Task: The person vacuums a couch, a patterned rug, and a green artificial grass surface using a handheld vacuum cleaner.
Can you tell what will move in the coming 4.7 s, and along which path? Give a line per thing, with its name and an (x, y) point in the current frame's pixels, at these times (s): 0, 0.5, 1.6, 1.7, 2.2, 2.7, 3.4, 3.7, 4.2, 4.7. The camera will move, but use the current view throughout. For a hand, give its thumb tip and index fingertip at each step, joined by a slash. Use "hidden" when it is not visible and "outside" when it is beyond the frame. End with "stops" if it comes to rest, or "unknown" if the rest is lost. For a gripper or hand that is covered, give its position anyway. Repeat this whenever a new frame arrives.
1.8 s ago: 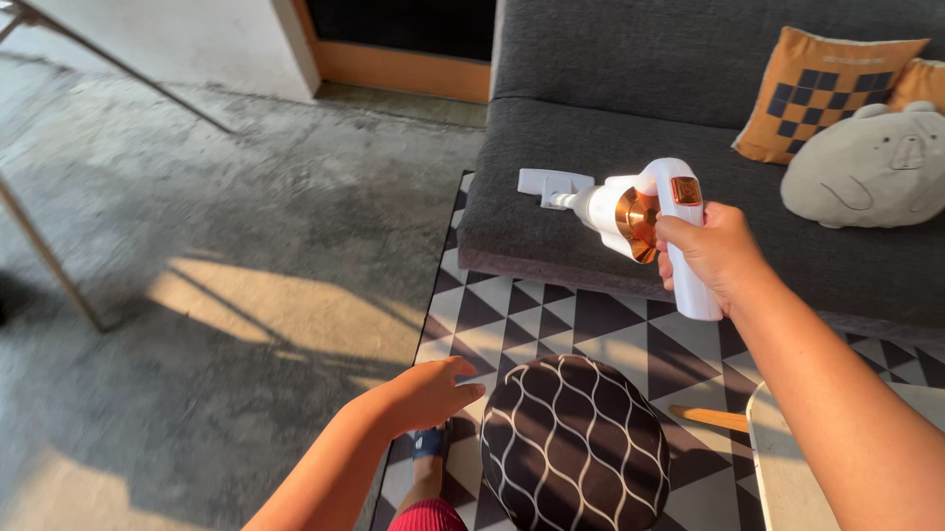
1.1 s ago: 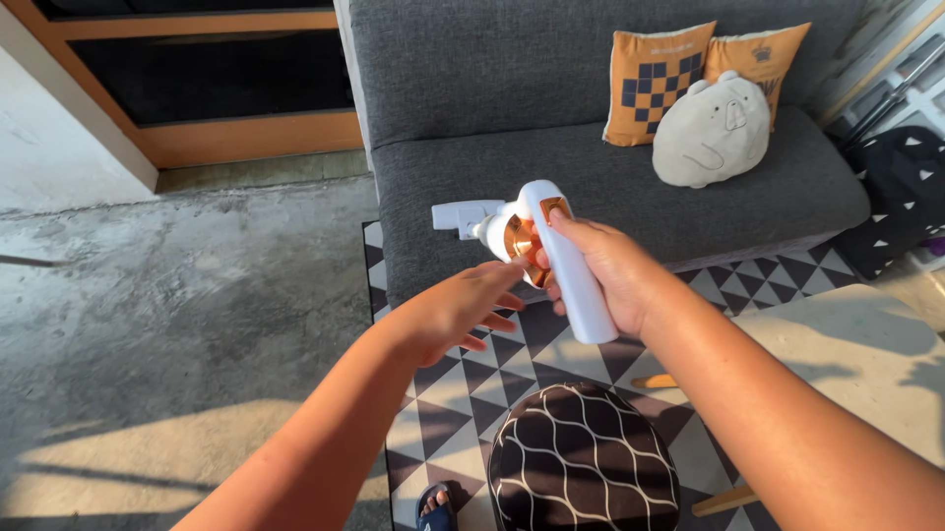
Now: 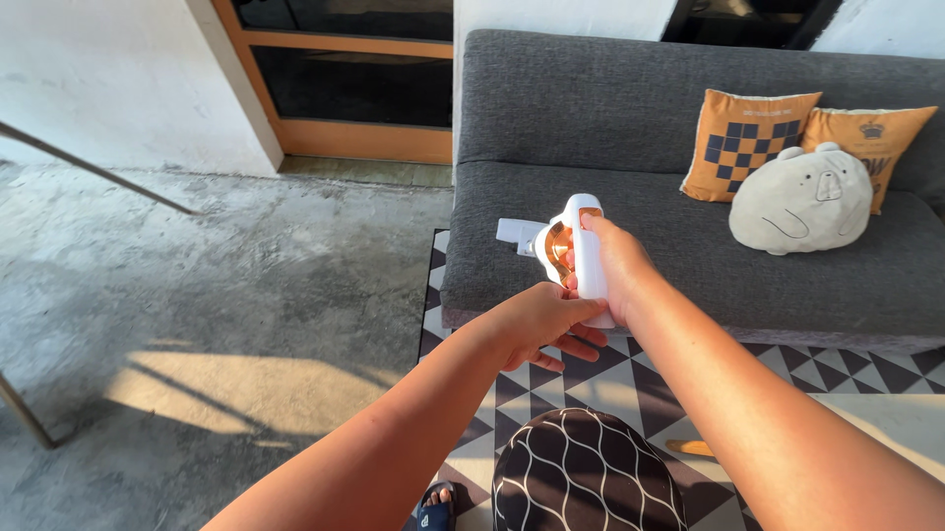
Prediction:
white and copper handheld vacuum cleaner: (560, 251) (568, 268) (574, 284) (574, 284) (560, 227) (558, 141) (563, 118) (574, 135) (586, 119) (651, 177)
left hand: (606, 304)/(603, 320) (614, 333)/(609, 340) (618, 353)/(612, 362) (618, 352)/(609, 357) (595, 284)/(593, 294) (537, 192)/(528, 207) (491, 163)/(493, 177) (501, 157)/(505, 173) (477, 191)/(477, 201) (516, 195)/(517, 206)
right hand: (588, 214)/(571, 242) (600, 236)/(581, 266) (600, 252)/(583, 277) (574, 265)/(576, 277) (567, 235)/(571, 231) (567, 134)/(574, 134) (585, 109)/(588, 113) (599, 124)/(606, 130) (599, 119)/(604, 122) (702, 181)/(719, 191)

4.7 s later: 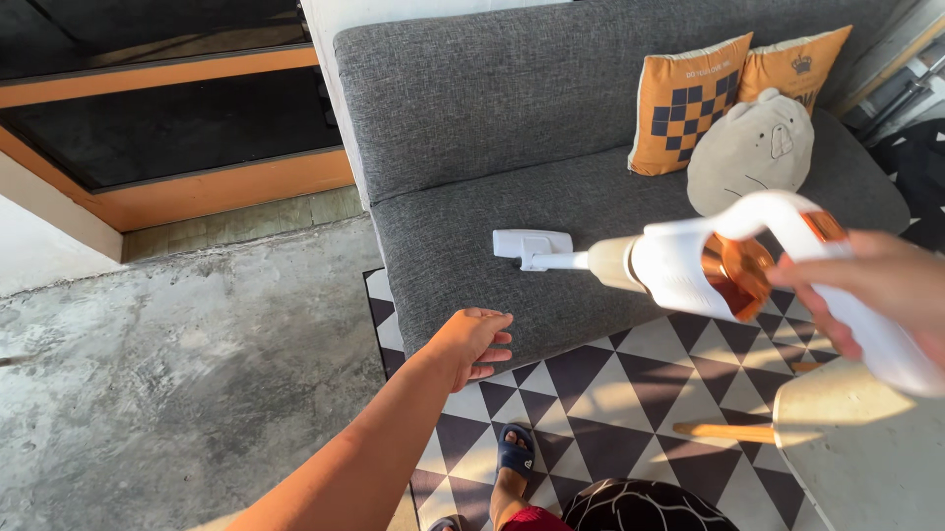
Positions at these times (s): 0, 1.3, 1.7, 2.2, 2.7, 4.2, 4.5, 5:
white and copper handheld vacuum cleaner: (691, 267) (656, 280) (662, 308) (682, 291) (749, 336) (602, 41) outside outside
left hand: (508, 318)/(506, 319) (442, 393)/(430, 395) (443, 354)/(429, 333) (467, 331)/(453, 298) (434, 405)/(421, 387) (550, 12)/(559, 79) outside outside
right hand: (779, 281)/(800, 287) (711, 302)/(729, 313) (731, 379)/(746, 384) (677, 357)/(690, 359) (731, 384)/(744, 381) (685, 38)/(690, 39) outside outside

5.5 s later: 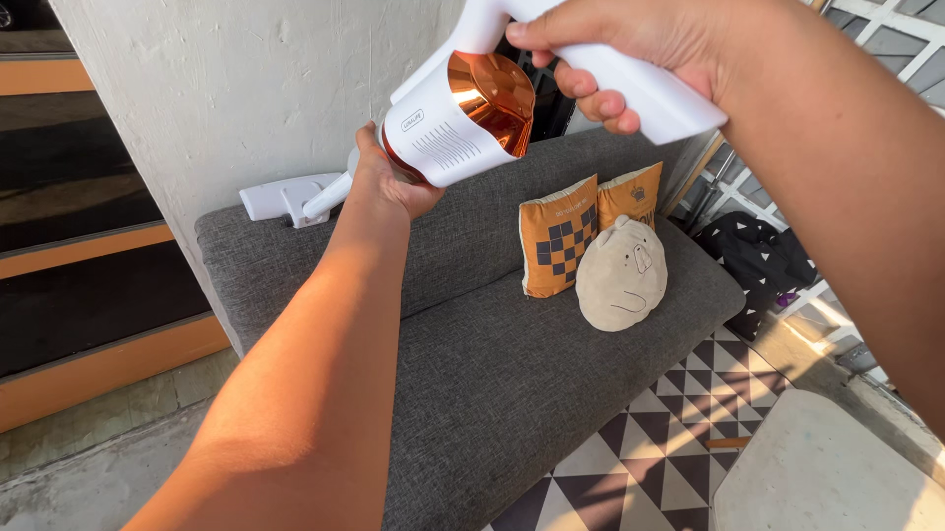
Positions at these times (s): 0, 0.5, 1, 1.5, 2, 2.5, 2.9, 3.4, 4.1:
white and copper handheld vacuum cleaner: (446, 122) (472, 115) (480, 135) (468, 167) (468, 201) (482, 300) (485, 362) (482, 407) (478, 447)
left hand: (362, 127)/(421, 130) (382, 111)/(437, 164) (395, 134)/(451, 192) (395, 158)/(439, 162) (431, 211)/(417, 236) (412, 269)/(439, 263) (427, 325)/(447, 318) (432, 377)/(443, 378) (453, 431)/(472, 439)
right hand: (515, 42)/(550, 64) (573, 31)/(586, 63) (579, 58)/(589, 93) (532, 122)/(547, 141) (531, 182)/(543, 204) (544, 335)/(555, 336) (547, 432)/(554, 441) (540, 486)/(550, 482) (537, 512)/(537, 508)

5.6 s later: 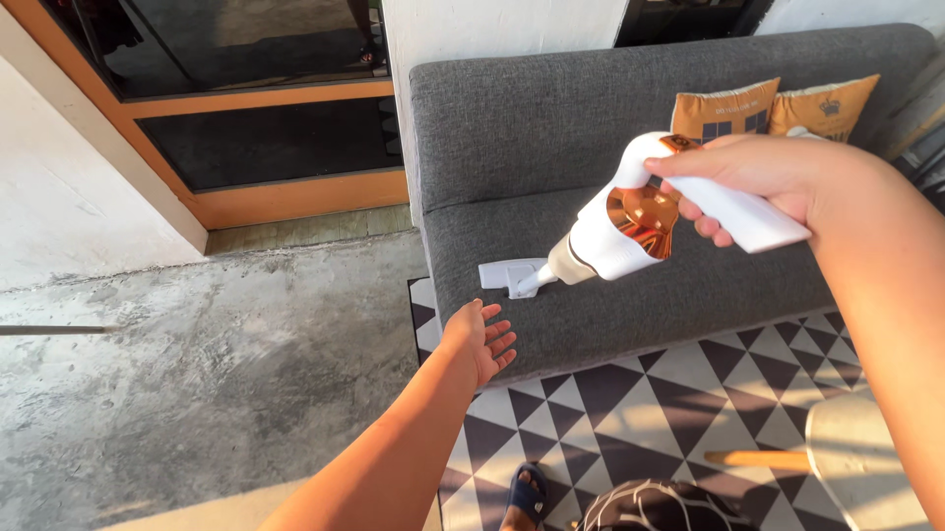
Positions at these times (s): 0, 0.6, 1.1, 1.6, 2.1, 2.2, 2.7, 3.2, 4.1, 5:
white and copper handheld vacuum cleaner: (620, 229) (621, 425) outside outside outside outside outside outside (524, 490) (687, 405)
left hand: (475, 304)/(500, 307) (503, 395)/(523, 407) (469, 497)/(483, 501) outside outside outside (442, 514)/(441, 522) (454, 524)/outside (453, 483)/(451, 489) (595, 359)/(590, 374)
right hand: (649, 166)/(665, 198) (658, 420)/(665, 424) outside outside outside outside outside outside (524, 491)/(541, 518) (693, 398)/(702, 417)

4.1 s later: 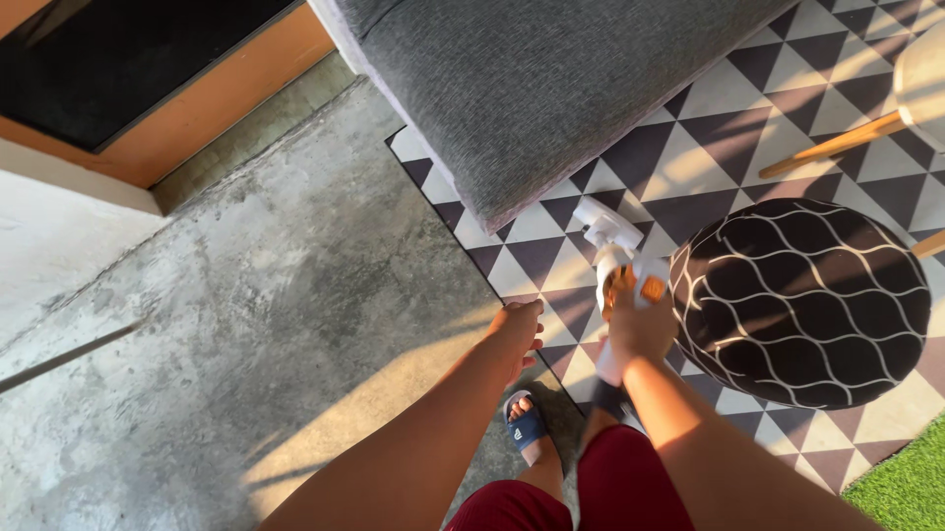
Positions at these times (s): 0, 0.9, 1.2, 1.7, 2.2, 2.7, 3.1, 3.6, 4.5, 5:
white and copper handheld vacuum cleaner: (617, 280) (767, 115) (786, 90) (661, 171) (723, 113) outside outside (805, 79) outside outside
left hand: (541, 305)/(539, 312) (646, 110)/(642, 133) (658, 106)/(650, 128) (616, 65)/(611, 86) (641, 61)/(635, 84) outside/(729, 9) outside outside/(736, 12) outside outside
right hand: (620, 281)/(643, 297) (776, 102)/(787, 121) (807, 82)/(816, 97) (635, 203)/(666, 217) (721, 138)/(752, 154) outside/(912, 11) outside/(938, 13) (810, 98)/(815, 135) outside outside

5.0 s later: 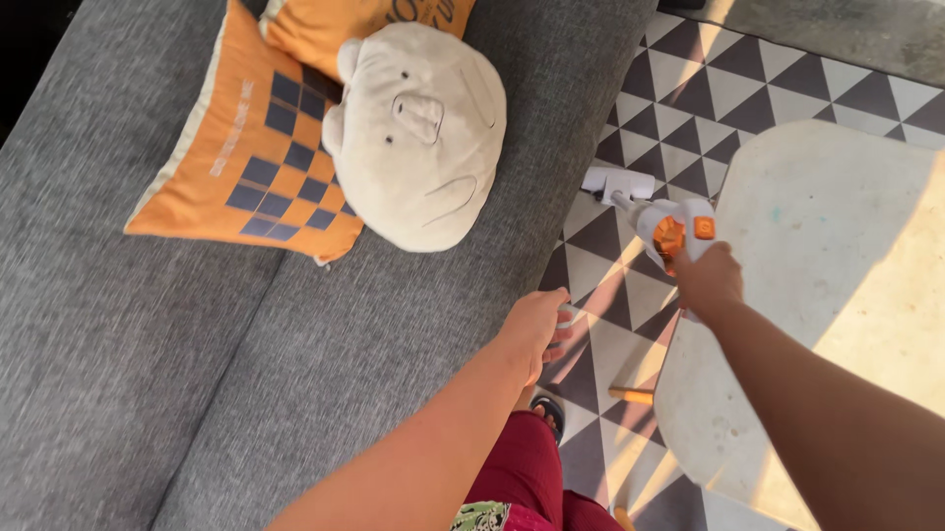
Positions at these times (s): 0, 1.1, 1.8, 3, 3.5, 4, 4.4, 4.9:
white and copper handheld vacuum cleaner: (663, 232) (723, 32) outside outside outside outside outside outside
left hand: (560, 295)/(565, 302) (655, 34)/(654, 53) outside outside outside outside outside outside
right hand: (676, 252)/(702, 264) (730, 53)/(759, 68) outside outside/(820, 7) outside outside/(843, 9) outside outside

